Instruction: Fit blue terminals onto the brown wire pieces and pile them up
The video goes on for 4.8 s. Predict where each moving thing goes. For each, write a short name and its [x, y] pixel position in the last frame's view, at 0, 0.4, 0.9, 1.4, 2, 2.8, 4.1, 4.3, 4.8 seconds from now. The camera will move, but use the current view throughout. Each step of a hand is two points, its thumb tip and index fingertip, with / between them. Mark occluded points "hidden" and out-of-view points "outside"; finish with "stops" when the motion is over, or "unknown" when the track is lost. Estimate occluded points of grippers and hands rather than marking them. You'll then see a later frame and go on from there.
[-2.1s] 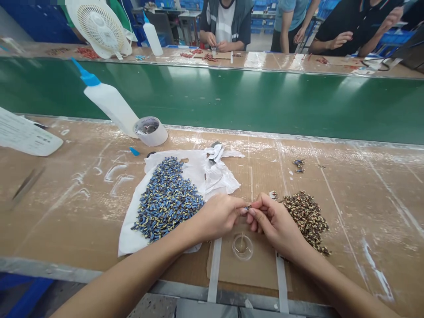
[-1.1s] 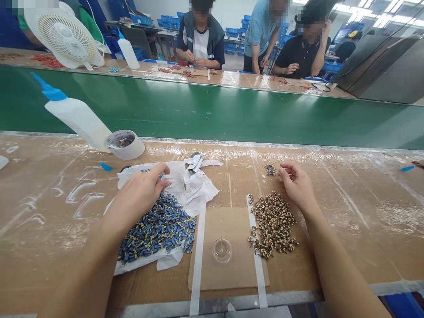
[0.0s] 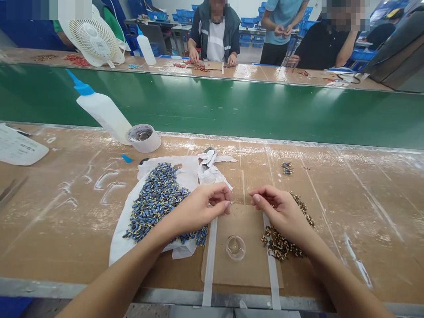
wooden glue toothpick: [236, 243] [236, 243] [236, 243] [236, 243] [236, 241] [239, 242] [248, 206] stops
small blue terminal: [229, 202] [226, 198] [241, 205] [244, 204] [238, 203] [239, 206] [242, 213] stops
left hand: [229, 205]/[232, 207] [225, 199]/[227, 206] [245, 203]/[248, 204] [246, 206]/[246, 205] [240, 206]/[241, 205] [239, 210]/[241, 210] [243, 216]/[246, 216] stops
right hand: [256, 198]/[251, 200] [244, 209]/[240, 210] [243, 208]/[242, 208] [243, 208]/[245, 211] [238, 241]/[239, 242] [242, 233]/[245, 239] [254, 207]/[252, 208] [255, 208]/[252, 209] [255, 211]/[251, 212]

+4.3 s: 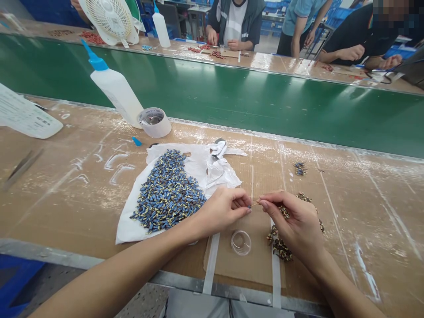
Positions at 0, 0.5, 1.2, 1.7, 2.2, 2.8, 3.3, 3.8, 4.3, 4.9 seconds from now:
wooden glue toothpick: [256, 202] [256, 203] [244, 242] [242, 237] stops
small blue terminal: [250, 208] [249, 208] [247, 207] [249, 204] [247, 200] [246, 201] [245, 196] [250, 195] [250, 198] [249, 200]
small brown wire piece: hidden hidden hidden hidden hidden [287, 182] [284, 179] [259, 191] [254, 196] [254, 199]
left hand: [251, 211]/[252, 212] [250, 210]/[252, 213] [247, 210]/[251, 213] [246, 207]/[247, 208] [248, 204]/[246, 204] [247, 203]/[246, 204] [245, 200]/[248, 201] [248, 198]/[254, 198] [248, 198]/[252, 200] [246, 199]/[244, 205]
right hand: [264, 204]/[262, 205] [264, 207]/[260, 208] [249, 244]/[241, 247] [312, 187]/[307, 185] [301, 188]/[293, 186] [291, 186]/[290, 186] [286, 182]/[289, 186] [261, 198]/[258, 192] [256, 201]/[254, 201] [254, 203]/[257, 206]

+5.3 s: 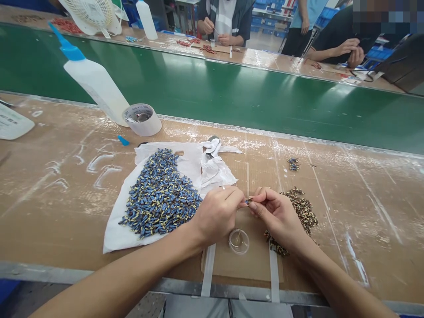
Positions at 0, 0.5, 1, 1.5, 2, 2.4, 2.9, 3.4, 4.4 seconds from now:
small blue terminal: [246, 201] [249, 201] [246, 199] [244, 204] [245, 203] [295, 170] [298, 172] hidden hidden
small brown wire piece: [250, 201] [252, 199] [251, 197] [247, 202] [248, 201] [298, 168] [300, 173] hidden hidden
small blue terminal: hidden hidden hidden hidden hidden hidden [192, 166] [228, 190] [241, 197]
left hand: [240, 200]/[241, 210] [245, 201]/[244, 206] [244, 201]/[245, 205] [239, 205]/[239, 215] [240, 207]/[242, 213] [187, 176]/[179, 178] [191, 169]/[190, 172] [226, 191]/[229, 194] [238, 200]/[242, 200]
right hand: [251, 204]/[255, 209] [253, 203]/[256, 208] [253, 200]/[251, 199] [248, 205]/[251, 211] [249, 204]/[252, 213] [298, 171]/[299, 174] [305, 165]/[307, 162] [306, 167]/[304, 165] [244, 234]/[245, 240]

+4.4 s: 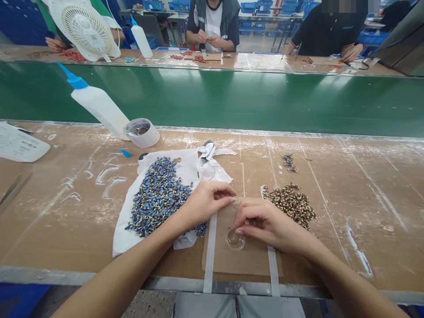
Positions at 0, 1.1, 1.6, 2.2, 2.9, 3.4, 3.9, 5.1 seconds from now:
wooden glue toothpick: [234, 234] [249, 196] [248, 198] [246, 200] [246, 201] [234, 236] stops
small blue terminal: [235, 197] [244, 205] [244, 205] [243, 207] [243, 207] [240, 205] [241, 205] [243, 196]
small brown wire piece: hidden hidden hidden hidden hidden hidden [263, 187] [248, 192]
left hand: [232, 200]/[237, 200] [243, 209]/[245, 208] [242, 209]/[244, 209] [242, 210]/[244, 210] [241, 210]/[245, 211] [237, 208]/[243, 210] [238, 207]/[241, 208] [238, 200]/[243, 201]
right hand: [237, 231]/[239, 236] [258, 195]/[257, 193] [255, 196]/[253, 197] [252, 199]/[252, 199] [255, 201]/[253, 201] [241, 236]/[230, 235] [265, 187]/[259, 187] [247, 197]/[245, 195]

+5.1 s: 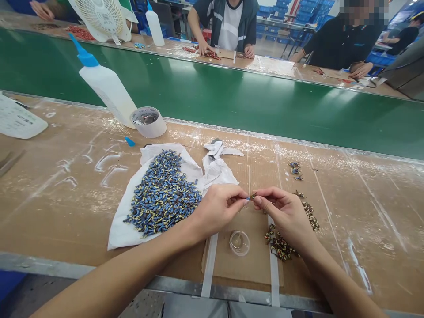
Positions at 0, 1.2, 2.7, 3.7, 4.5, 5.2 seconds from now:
small blue terminal: [248, 199] [244, 208] [246, 209] [297, 173] hidden hidden
small brown wire piece: [253, 195] [247, 206] [249, 206] [299, 175] hidden hidden
small blue terminal: hidden hidden hidden [196, 180] [226, 183] [237, 190]
left hand: [246, 202]/[250, 204] [238, 209]/[238, 216] [238, 213]/[238, 219] [196, 184]/[194, 183] [222, 186]/[228, 182] [235, 193]/[238, 194]
right hand: [255, 200]/[253, 198] [249, 211]/[252, 217] [251, 208]/[256, 216] [302, 171]/[305, 167] [260, 199]/[258, 205] [242, 235]/[243, 239]

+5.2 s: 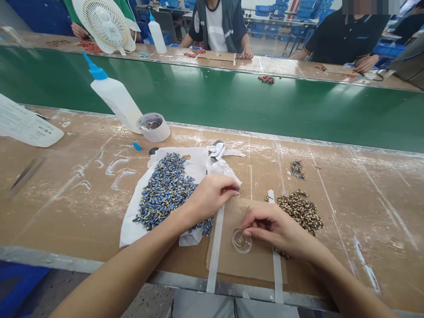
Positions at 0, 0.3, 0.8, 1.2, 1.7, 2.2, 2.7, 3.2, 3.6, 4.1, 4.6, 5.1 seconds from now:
wooden glue toothpick: [242, 236] [240, 237] [261, 201] [256, 197] [255, 199] [254, 202] [243, 239] [239, 237] stops
small blue terminal: [238, 190] [243, 197] [247, 205] [247, 205] [247, 205] [248, 206] [246, 206] [247, 207] [247, 208] [247, 206] [249, 204] [248, 201]
small brown wire piece: hidden hidden hidden hidden hidden hidden hidden hidden hidden [265, 197] [256, 203] [252, 199]
left hand: [237, 192]/[240, 193] [242, 200]/[245, 200] [249, 209]/[249, 208] [248, 210]/[248, 209] [249, 211]/[249, 211] [249, 211]/[251, 211] [245, 210]/[250, 212] [247, 211]/[248, 211] [246, 211]/[249, 211] [248, 209]/[250, 210] [249, 209]/[253, 207] [248, 206]/[250, 207]
right hand: [244, 233]/[245, 236] [243, 235]/[243, 241] [271, 196]/[269, 198] [266, 197]/[264, 196] [263, 199]/[261, 199] [261, 203]/[259, 204] [252, 242]/[246, 246] [268, 198]/[270, 200] [268, 200]/[263, 197] [268, 201]/[262, 196] [259, 205]/[253, 205] [256, 202]/[251, 200]

